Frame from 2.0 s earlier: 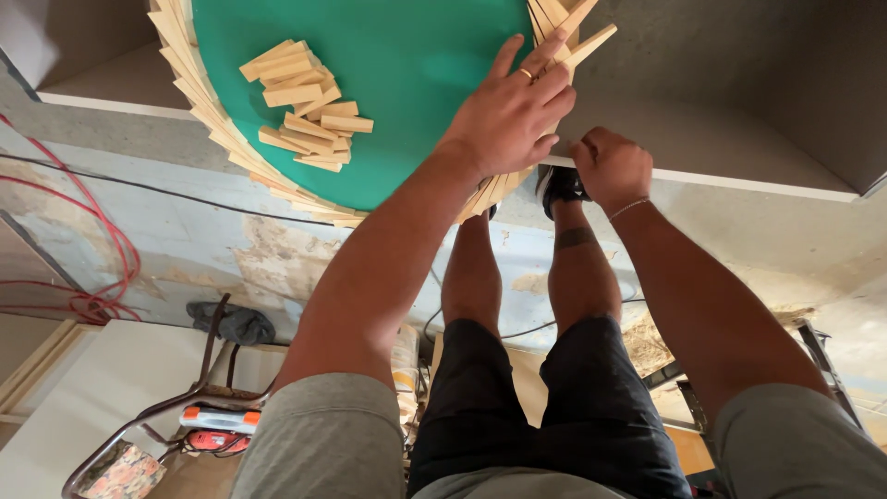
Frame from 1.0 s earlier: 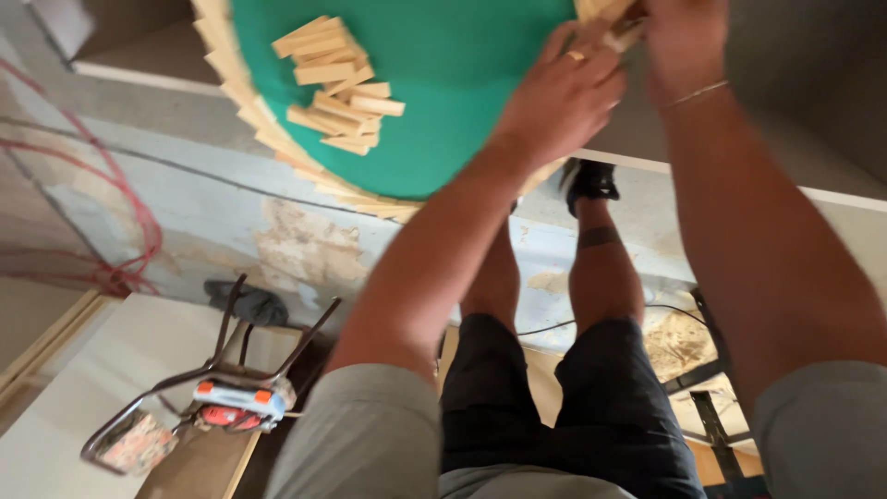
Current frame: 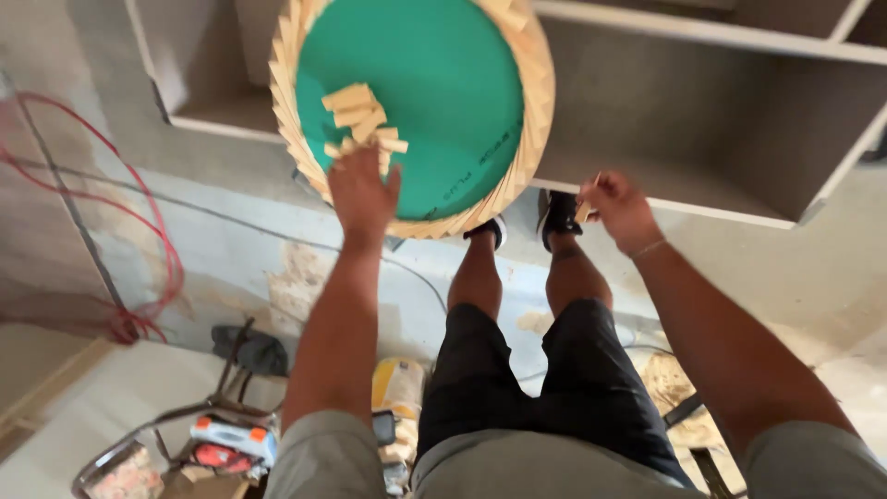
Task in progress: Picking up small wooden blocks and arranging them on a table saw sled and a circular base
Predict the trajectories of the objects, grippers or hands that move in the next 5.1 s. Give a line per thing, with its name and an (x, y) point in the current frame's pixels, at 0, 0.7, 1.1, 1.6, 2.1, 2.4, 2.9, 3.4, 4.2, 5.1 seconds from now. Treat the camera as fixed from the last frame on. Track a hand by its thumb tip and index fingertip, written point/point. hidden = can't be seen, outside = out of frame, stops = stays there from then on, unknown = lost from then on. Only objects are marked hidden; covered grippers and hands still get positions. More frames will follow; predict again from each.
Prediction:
small wooden block: (588, 204) outside outside outside outside outside outside outside outside outside
left hand: (399, 170)/(379, 147) outside outside outside outside outside outside outside outside outside
right hand: (580, 185)/(583, 189) outside outside outside outside outside outside outside outside outside

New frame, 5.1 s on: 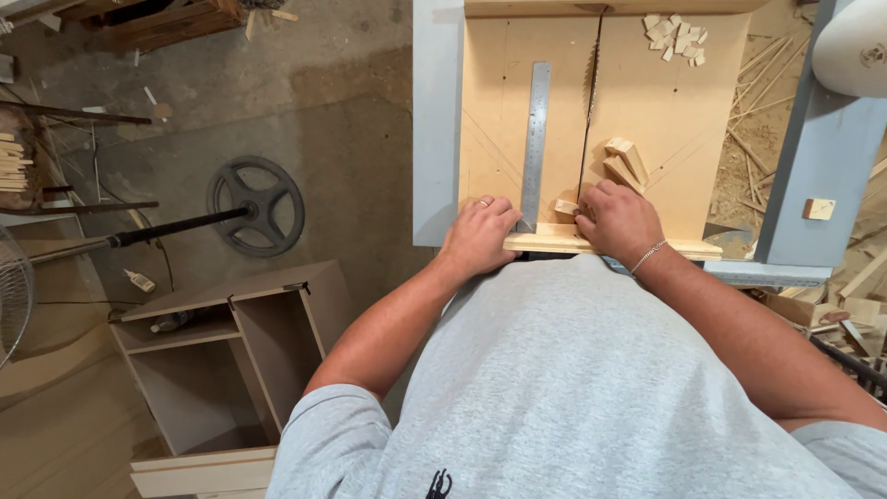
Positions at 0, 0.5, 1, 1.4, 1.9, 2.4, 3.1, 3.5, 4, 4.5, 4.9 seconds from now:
wooden block with dark knot: (570, 208) (564, 212) (554, 219) stops
small wooden block: hidden hidden hidden (642, 164) (657, 130) (595, 200) (559, 204) (555, 210) (577, 193) (572, 183) (562, 197)
right hand: (577, 217)/(591, 210) (570, 221)/(582, 214) (561, 218)/(563, 216) (625, 174)/(643, 149) (642, 141)/(646, 133) (598, 196)/(579, 171) (562, 203)/(565, 196) (563, 207)/(562, 206) (575, 200)/(579, 189) (574, 189)/(579, 185) (564, 200)/(569, 196)

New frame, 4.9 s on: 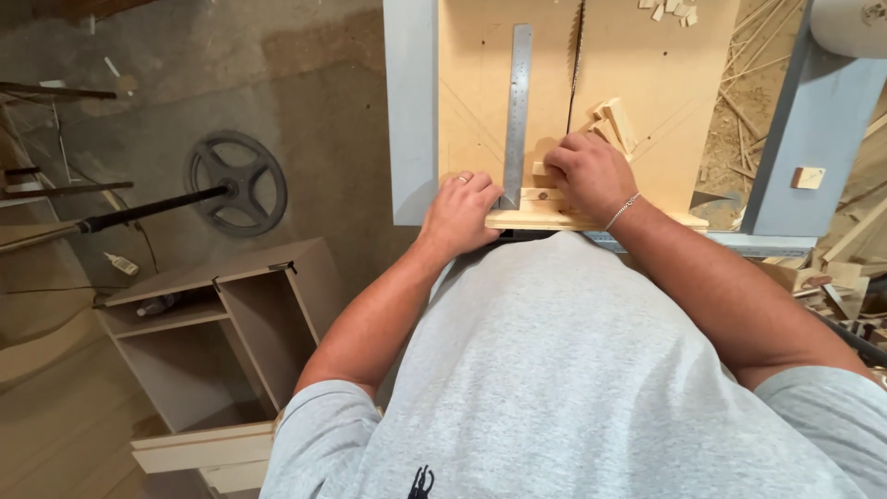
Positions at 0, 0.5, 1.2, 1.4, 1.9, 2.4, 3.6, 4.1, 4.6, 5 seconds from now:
small wooden block: hidden hidden (591, 152) (559, 166) (567, 154) (546, 161) (555, 173) stops
small wooden block: hidden hidden (604, 131) (604, 131) (601, 139) (602, 139) (577, 142) (562, 160) stops
small wooden block: hidden hidden hidden hidden (617, 125) (617, 125) (617, 125) (613, 124) (613, 126) (557, 144)
small wooden block: hidden hidden (620, 120) (620, 120) (620, 120) (620, 120) (620, 120) (623, 117) (658, 93) (662, 101)
left hand: (495, 228)/(496, 200) (492, 229)/(497, 198) (529, 209)/(527, 163) (553, 168)/(561, 148) (552, 156)/(544, 152) (534, 137)/(522, 145) (546, 161)/(557, 135) (535, 153)/(530, 157) (532, 147)/(530, 155) (514, 131)/(528, 123)
right hand: (548, 172)/(554, 169) (554, 164)/(546, 154) (589, 168)/(605, 163) (566, 169)/(581, 167) (603, 157)/(618, 146) (563, 171)/(568, 165) (589, 155)/(590, 149) (622, 138)/(636, 120) (633, 121)/(644, 118) (568, 147)/(569, 141)

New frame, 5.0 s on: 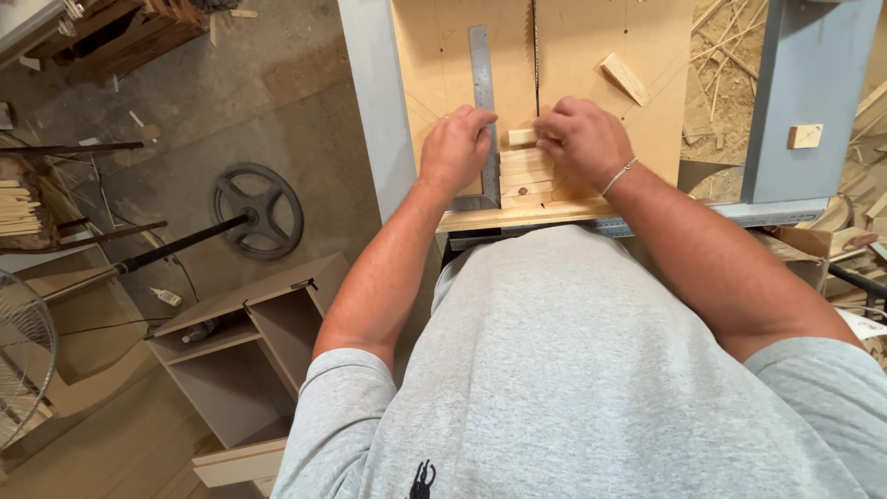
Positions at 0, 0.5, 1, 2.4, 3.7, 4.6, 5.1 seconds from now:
small wooden block: (625, 79) (624, 78) (585, 104) (582, 123) (534, 206) (557, 154) (615, 115)
left hand: (481, 130)/(495, 120) (486, 145)/(511, 138) (493, 138)/(502, 129) (461, 168)/(465, 160) (536, 207)/(526, 190) (525, 187)/(516, 152) (515, 232)/(488, 174)
right hand: (538, 138)/(538, 132) (619, 87)/(638, 72) (597, 116)/(598, 112) (580, 128)/(573, 115) (539, 214)/(533, 224) (566, 174)/(563, 157) (546, 170)/(542, 135)

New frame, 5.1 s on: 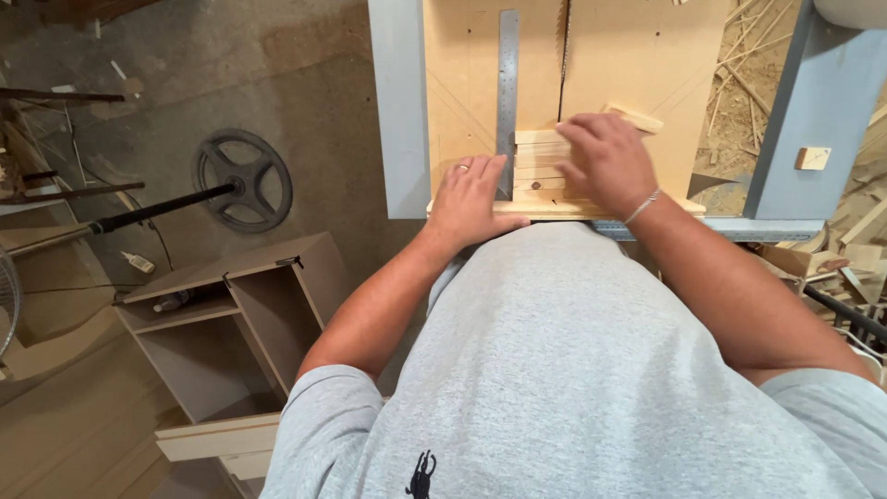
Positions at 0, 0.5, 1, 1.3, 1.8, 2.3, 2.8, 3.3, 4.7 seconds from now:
small wooden block: (538, 173) (538, 173) (538, 173) (538, 173) (538, 173) (538, 173) (573, 173) (577, 174) (530, 175)
small wooden block: (538, 162) (538, 162) (538, 162) (538, 162) (538, 162) (548, 161) (587, 156) (593, 152) (542, 162)
left hand: (525, 226)/(503, 165) (508, 221)/(503, 187) (504, 219)/(500, 191) (504, 219)/(500, 192) (506, 219)/(496, 196) stops
right hand: (561, 168)/(561, 131) (543, 160)/(543, 135) (540, 146)/(544, 136) (533, 145)/(542, 134) (557, 173)/(552, 165) (541, 182)/(534, 172) (586, 166)/(589, 153) (597, 161)/(601, 147) (572, 160)/(569, 156)

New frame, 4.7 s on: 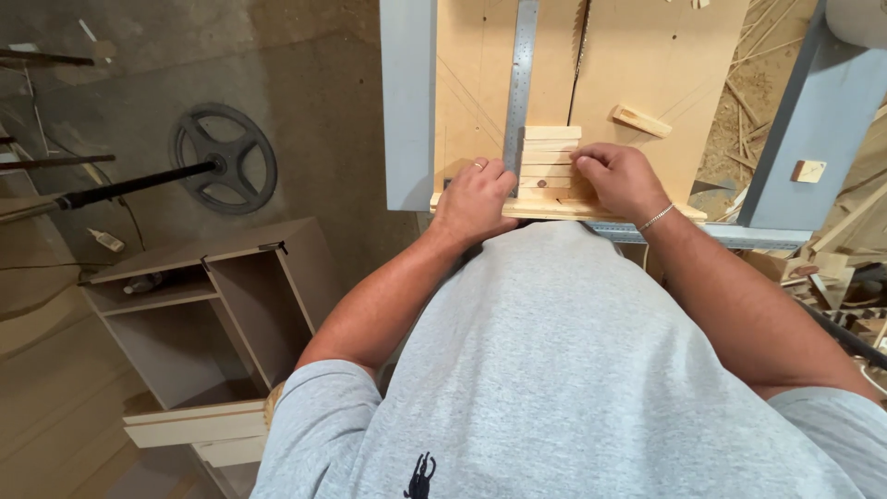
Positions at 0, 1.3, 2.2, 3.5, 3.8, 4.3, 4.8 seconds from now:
right hand: (580, 158)/(576, 154) (556, 162)/(555, 134) (553, 173)/(550, 132) (553, 171)/(547, 133) (556, 181)/(563, 176) (548, 188)/(552, 192) (553, 178)/(552, 171)

